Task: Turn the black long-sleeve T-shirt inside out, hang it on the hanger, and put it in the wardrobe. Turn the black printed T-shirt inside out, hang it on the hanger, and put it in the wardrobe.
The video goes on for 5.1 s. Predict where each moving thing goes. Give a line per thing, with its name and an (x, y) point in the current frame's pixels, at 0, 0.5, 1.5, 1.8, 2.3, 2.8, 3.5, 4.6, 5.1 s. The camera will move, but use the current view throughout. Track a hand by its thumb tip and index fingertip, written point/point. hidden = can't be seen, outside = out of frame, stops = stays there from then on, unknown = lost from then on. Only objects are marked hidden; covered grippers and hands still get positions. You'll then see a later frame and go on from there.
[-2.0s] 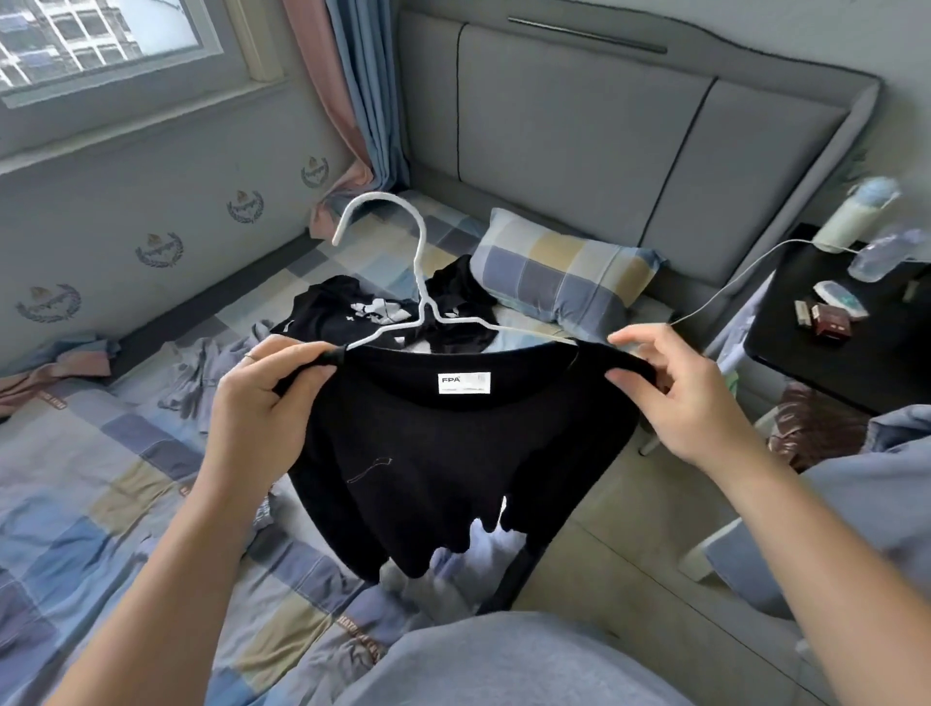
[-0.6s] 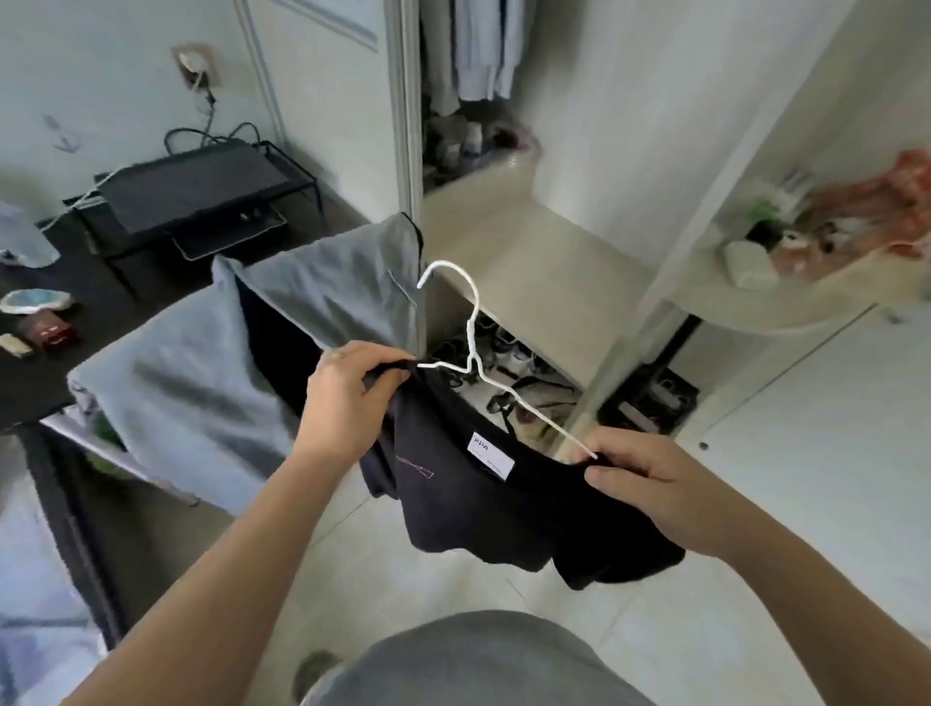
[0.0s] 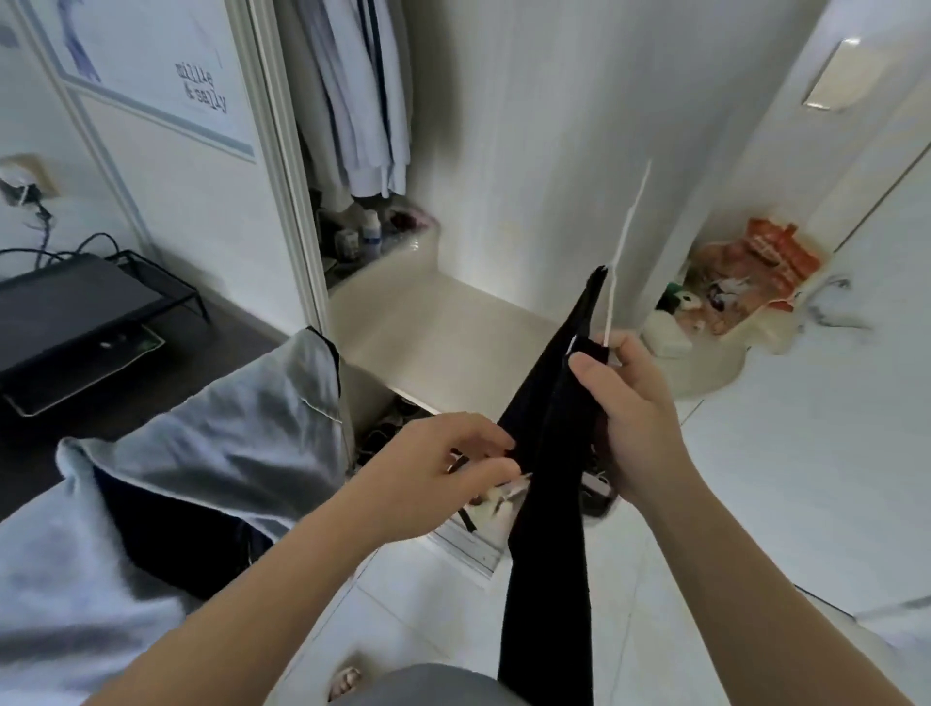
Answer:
black long-sleeve T-shirt: (553, 495) (418, 285) outside outside outside outside outside outside hidden
white wire hanger: (611, 291) outside outside outside outside outside outside outside hidden
left hand: (515, 466)/(516, 450) (414, 223)/(404, 225) outside outside outside outside outside outside outside
right hand: (572, 360)/(577, 358) (437, 2)/(456, 15) outside outside outside outside outside outside outside

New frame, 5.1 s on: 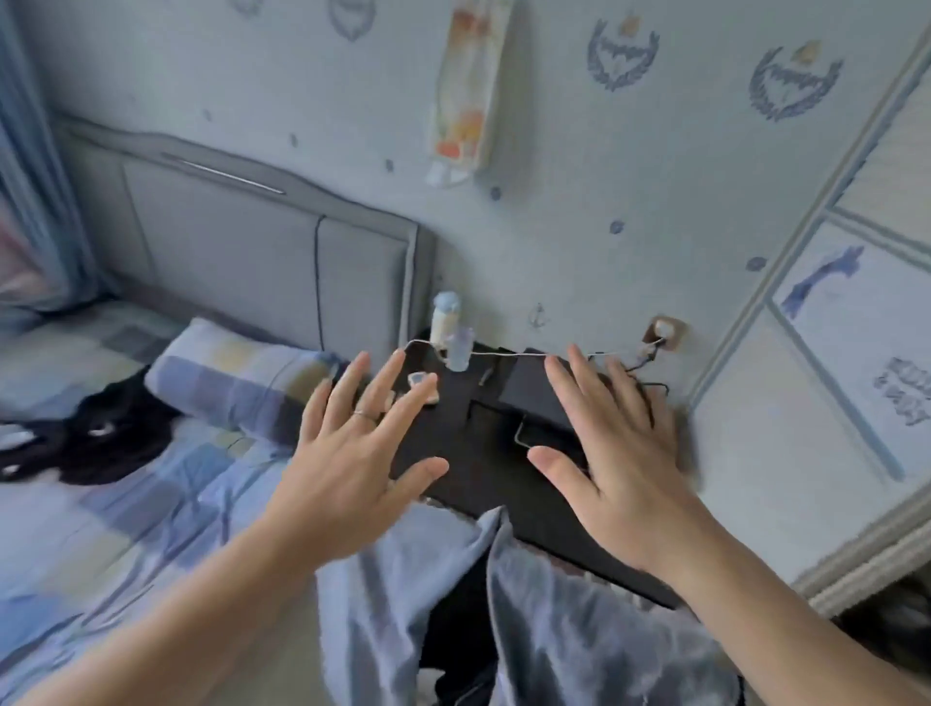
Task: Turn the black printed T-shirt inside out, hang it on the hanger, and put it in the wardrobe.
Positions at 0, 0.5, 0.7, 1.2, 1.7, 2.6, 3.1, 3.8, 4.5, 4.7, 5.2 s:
black T-shirt with white print: (44, 448) (44, 448) (44, 448) (44, 448) (44, 448) (44, 448) outside outside outside outside outside
left hand: (441, 456)/(431, 375) outside outside outside outside outside outside outside outside outside outside
right hand: (543, 442)/(552, 355) (109, 546)/(128, 464) (68, 504)/(80, 445) (71, 378)/(76, 350) (70, 389)/(83, 367) (29, 470)/(26, 450) (55, 469)/(51, 474) outside outside outside outside/(15, 457)

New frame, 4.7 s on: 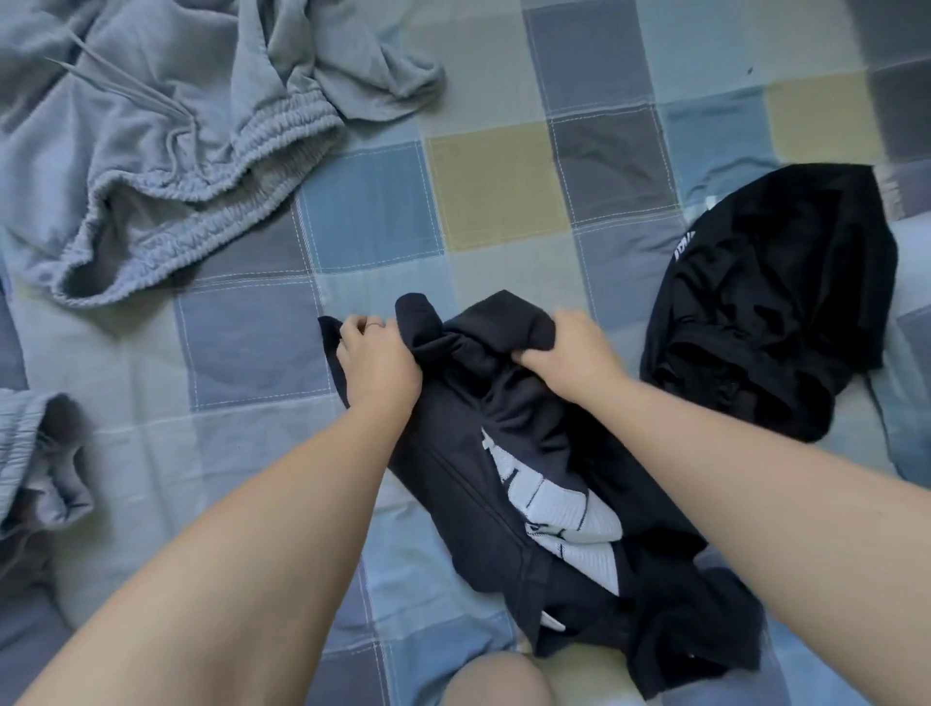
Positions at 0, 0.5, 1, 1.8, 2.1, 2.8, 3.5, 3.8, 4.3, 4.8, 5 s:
black T-shirt with white print: (531, 480) outside hidden hidden hidden hidden hidden hidden hidden hidden hidden
left hand: (388, 358)/(395, 349) (636, 652)/(580, 578) outside unknown
right hand: (515, 348)/(544, 339) (822, 653)/(875, 676) unknown

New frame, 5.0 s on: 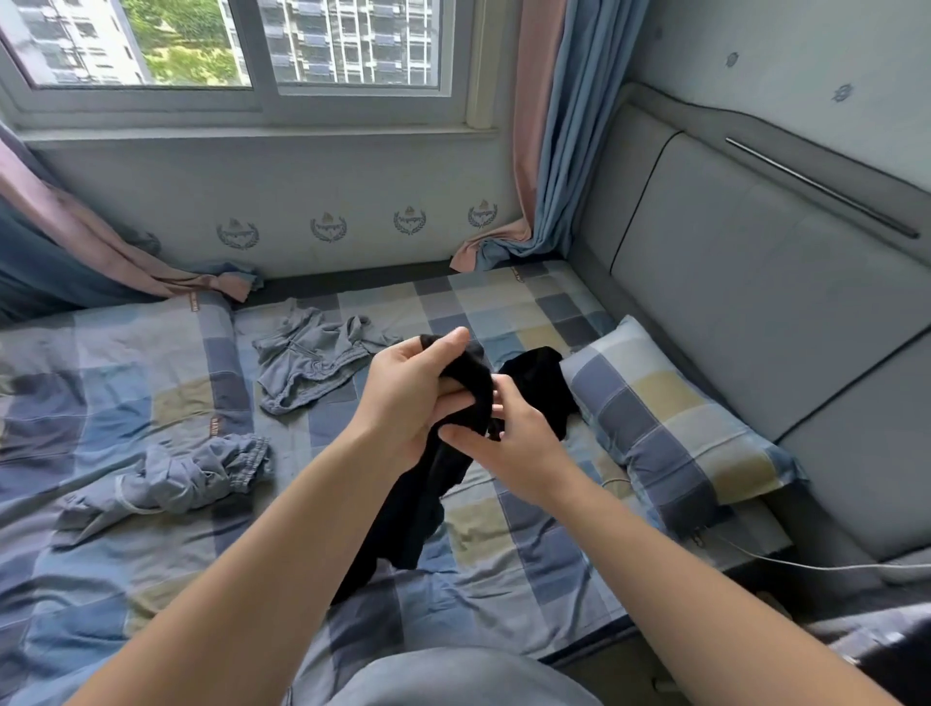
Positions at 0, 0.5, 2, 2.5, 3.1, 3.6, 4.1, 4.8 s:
black T-shirt with white print: (422, 473) (502, 478) (442, 476) (482, 484) (521, 464) (489, 459) (437, 464) (508, 478)
left hand: (466, 335)/(467, 356) (451, 328)/(456, 349) (384, 293)/(384, 324) (454, 358)/(456, 363) (525, 452)/(521, 430) (454, 383)/(447, 412) (464, 324)/(448, 364) (451, 382)/(438, 384)
right hand: (441, 428)/(459, 390) (553, 425)/(551, 429) (540, 468)/(543, 478) (555, 416)/(548, 440) (561, 298)/(536, 319) (599, 308)/(592, 294) (446, 477)/(459, 453) (567, 369)/(555, 394)

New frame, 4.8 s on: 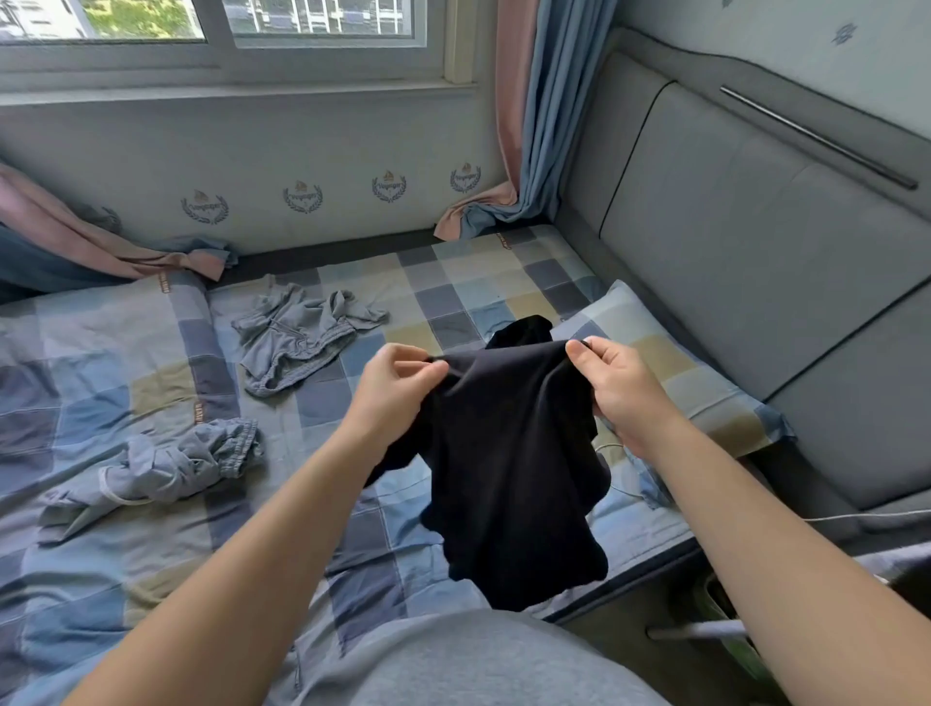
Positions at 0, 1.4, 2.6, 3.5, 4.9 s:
black T-shirt with white print: (509, 459) (416, 493) (505, 563) (407, 441) (665, 573)
left hand: (445, 362)/(431, 363) (417, 328)/(425, 342) (485, 488)/(492, 498) (431, 368)/(443, 362) (599, 493)/(604, 487)
right hand: (567, 343)/(556, 370) (475, 482)/(467, 467) (504, 462)/(489, 467) (453, 409)/(450, 379) (848, 619)/(819, 602)

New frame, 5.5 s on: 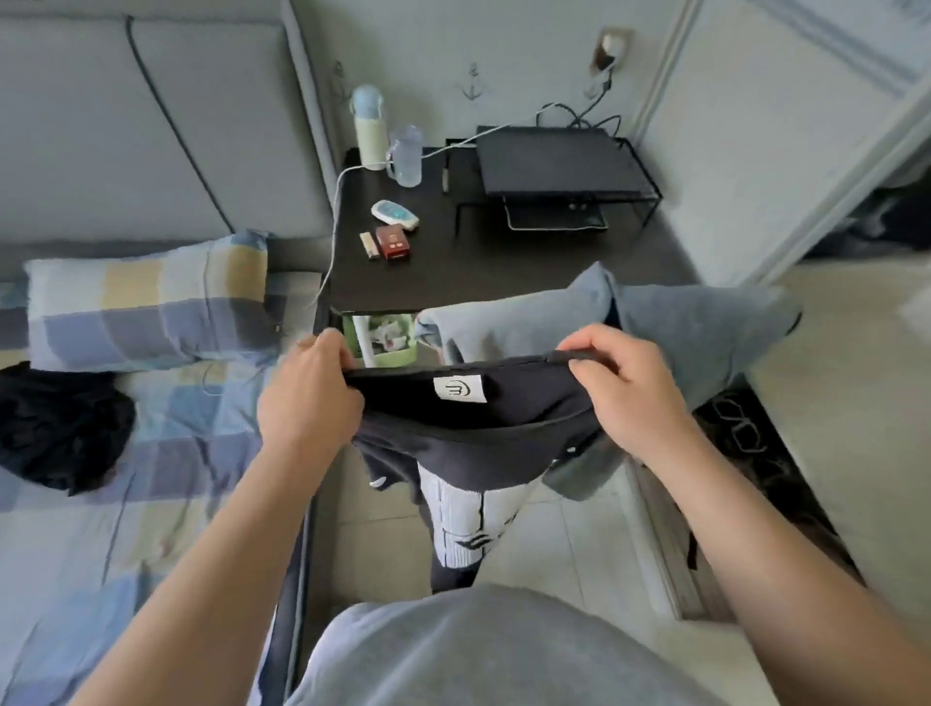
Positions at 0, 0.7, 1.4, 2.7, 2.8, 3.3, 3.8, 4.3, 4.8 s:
black T-shirt with white print: (473, 459) (877, 400) outside outside outside outside outside outside hidden
left hand: (329, 394)/(345, 370) (799, 259)/(804, 269) outside unknown
right hand: (576, 365)/(551, 361) outside unknown

